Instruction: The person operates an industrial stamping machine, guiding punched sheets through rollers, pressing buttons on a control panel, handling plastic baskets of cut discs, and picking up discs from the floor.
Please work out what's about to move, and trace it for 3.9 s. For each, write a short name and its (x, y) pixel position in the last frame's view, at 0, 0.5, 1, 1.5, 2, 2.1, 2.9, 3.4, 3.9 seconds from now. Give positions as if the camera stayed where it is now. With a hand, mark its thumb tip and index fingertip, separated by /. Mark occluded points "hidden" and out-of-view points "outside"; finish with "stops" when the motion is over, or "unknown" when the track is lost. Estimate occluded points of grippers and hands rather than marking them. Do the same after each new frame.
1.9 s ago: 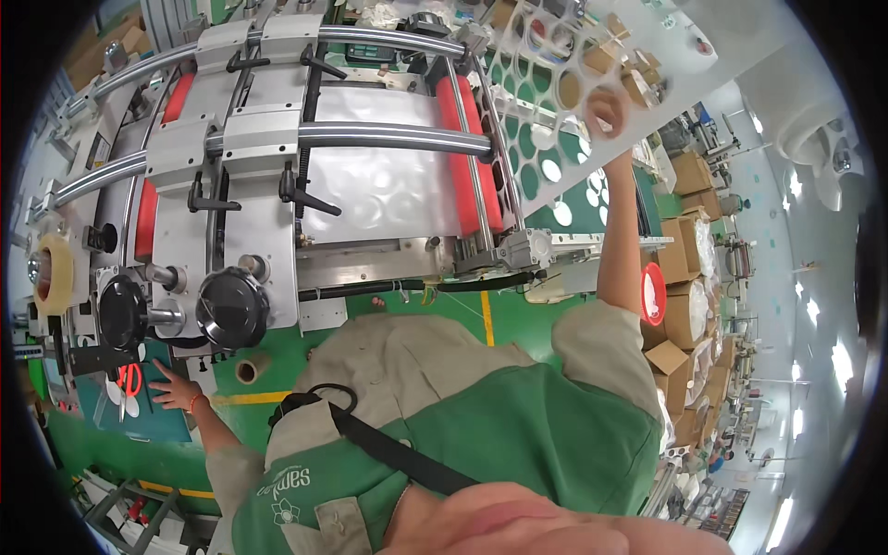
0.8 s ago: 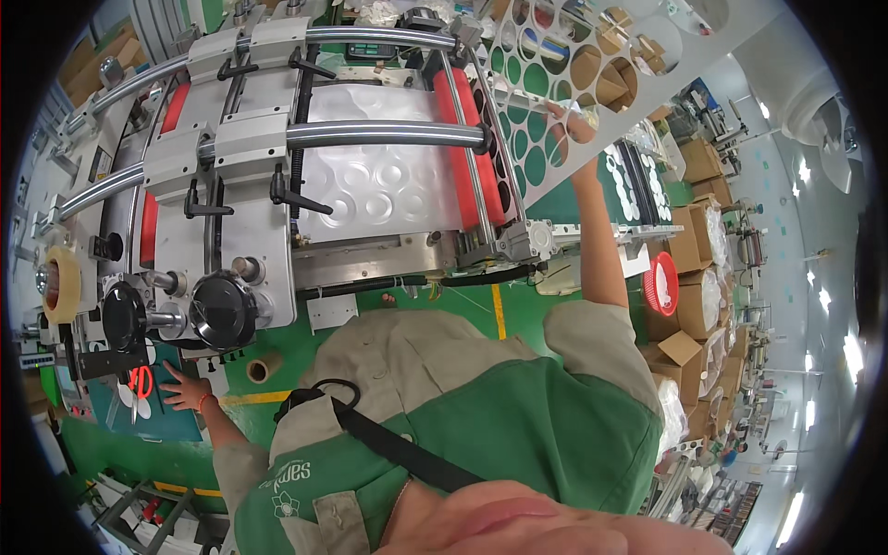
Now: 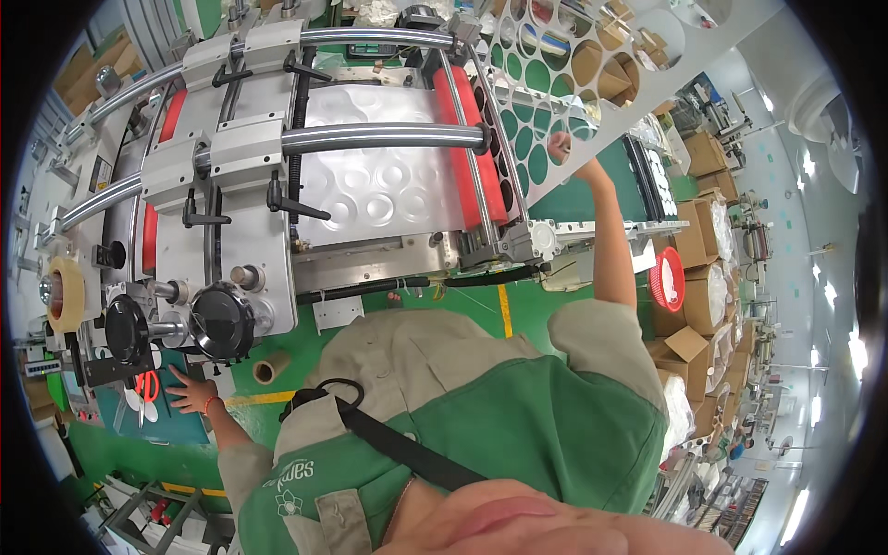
right hand: (548, 150)/(548, 145) (536, 68)/(533, 46) (541, 69)/(540, 57) (538, 121)/(540, 118) (528, 103)/(526, 102) (542, 124)/(542, 129) (609, 159)/(613, 149) (625, 209)/(630, 200) (578, 228)/(601, 206)

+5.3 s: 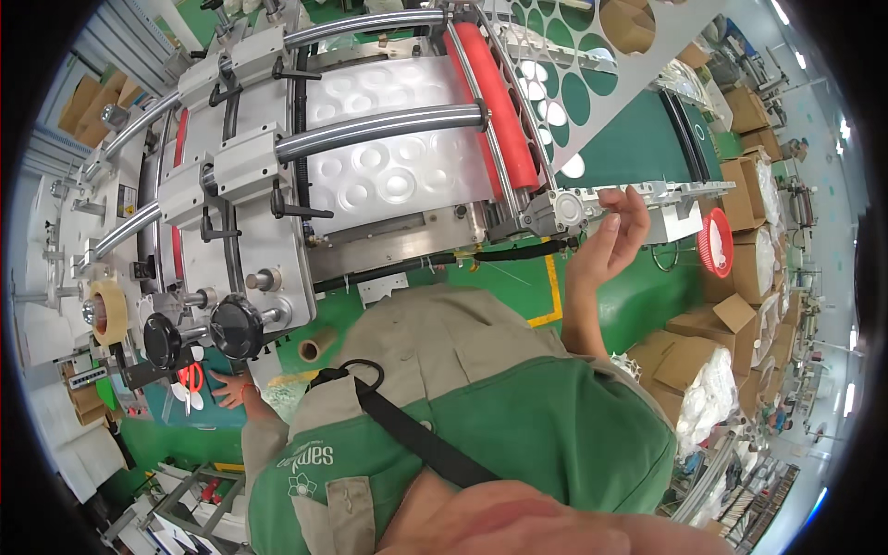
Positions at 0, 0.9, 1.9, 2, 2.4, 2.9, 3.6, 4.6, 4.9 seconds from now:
right hand: (612, 214)/(630, 190) (608, 136)/(615, 112) (596, 88)/(596, 83) (591, 88)/(591, 81) outside outside outside (544, 75)/(542, 44) (544, 77)/(545, 45)

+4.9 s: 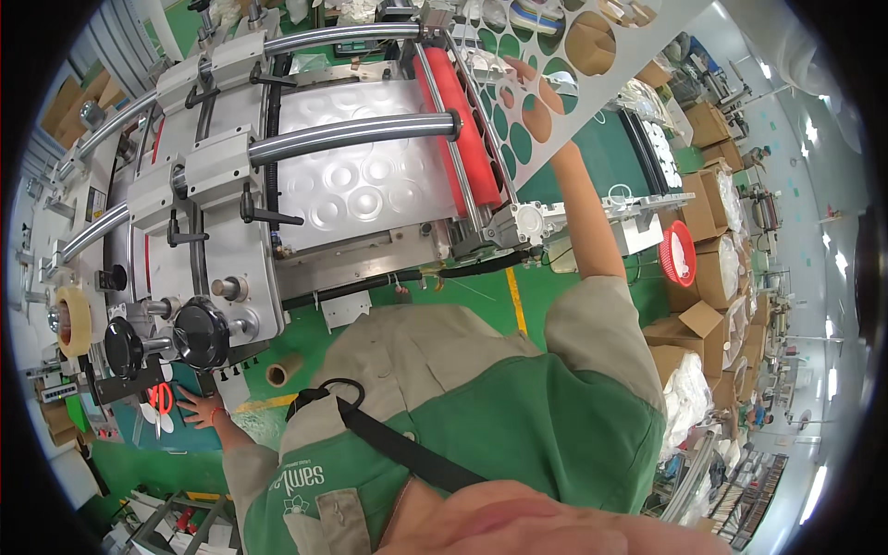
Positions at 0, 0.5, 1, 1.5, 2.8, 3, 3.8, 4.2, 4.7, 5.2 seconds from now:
left hand: (207, 391)/(177, 386) (209, 390)/(177, 386) (212, 398)/(180, 389) (216, 422)/(188, 398) (222, 395)/(176, 391) (222, 397)/(177, 391) unknown
right hand: (509, 94)/(511, 62) (499, 103)/(509, 62) (550, 96)/(550, 87) (514, 160)/(508, 145) (573, 135)/(575, 133) (547, 145)/(543, 126) (562, 139)/(554, 115) (562, 89)/(568, 86) (551, 113)/(553, 84) (541, 48)/(542, 30)

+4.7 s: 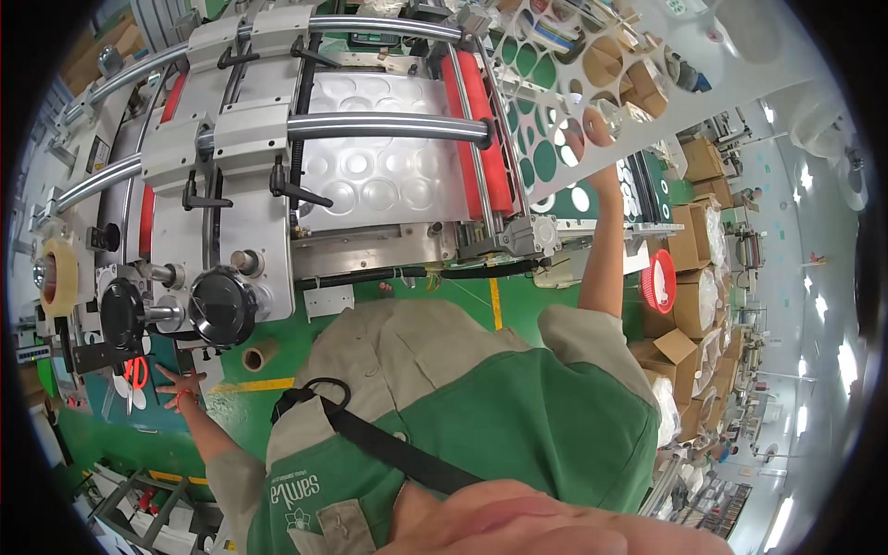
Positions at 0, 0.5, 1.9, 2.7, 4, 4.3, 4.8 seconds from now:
wide white punched ring: hidden hidden (404, 260) (404, 260) (463, 279) (580, 180) (639, 184)
right hand: (569, 135)/(576, 109) (573, 74)/(577, 58) (649, 33)/(658, 6) (568, 142)/(571, 132) (488, 275)/(477, 270) (575, 155)/(590, 133) (555, 169)/(564, 156)

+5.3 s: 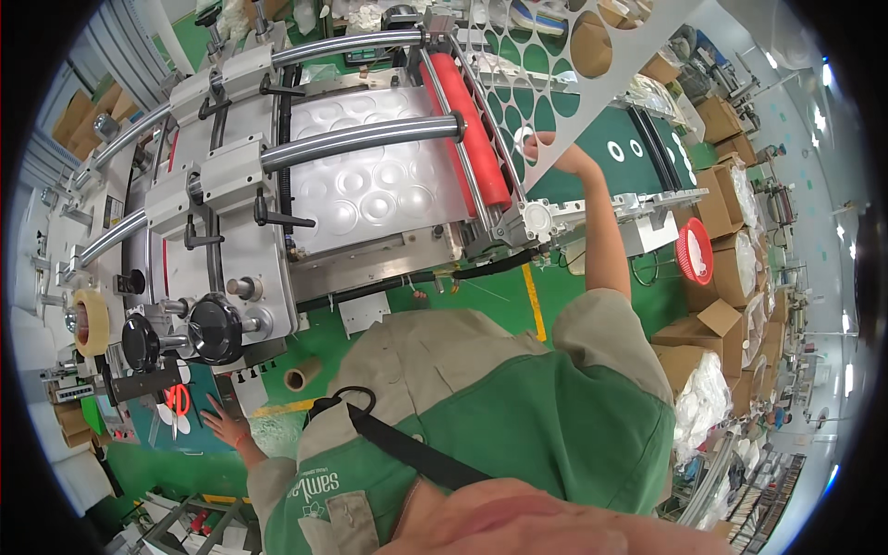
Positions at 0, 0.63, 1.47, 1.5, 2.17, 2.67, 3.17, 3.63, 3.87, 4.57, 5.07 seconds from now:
right hand: (529, 150)/(530, 150) (582, 131)/(580, 123) (587, 137)/(588, 128) (583, 136)/(584, 127) (573, 98)/(573, 93) (540, 97)/(529, 94) (555, 107)/(550, 100) (571, 88)/(568, 85) (567, 113)/(569, 105) (599, 22)/(571, 12) (576, 27)/(548, 34)

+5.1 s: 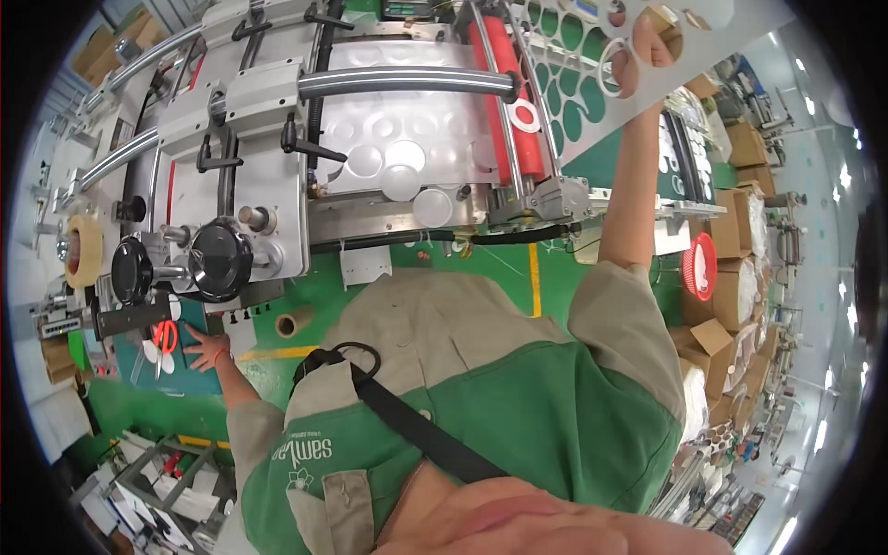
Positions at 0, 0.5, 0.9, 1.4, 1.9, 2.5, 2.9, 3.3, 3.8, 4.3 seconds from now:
white disc with thin ring: (401, 182) (401, 182) (401, 182) (401, 182) (396, 178) (438, 210) (667, 148) (671, 155) stops
right hand: (647, 24)/(617, 23) (644, 107)/(643, 104) (442, 213)/(442, 205) (399, 218)/(394, 212) (395, 186)/(404, 162) (437, 212)/(440, 192) (666, 137)/(687, 133) (569, 129)/(574, 123) (519, 111)/(527, 98) (529, 105)/(537, 106)

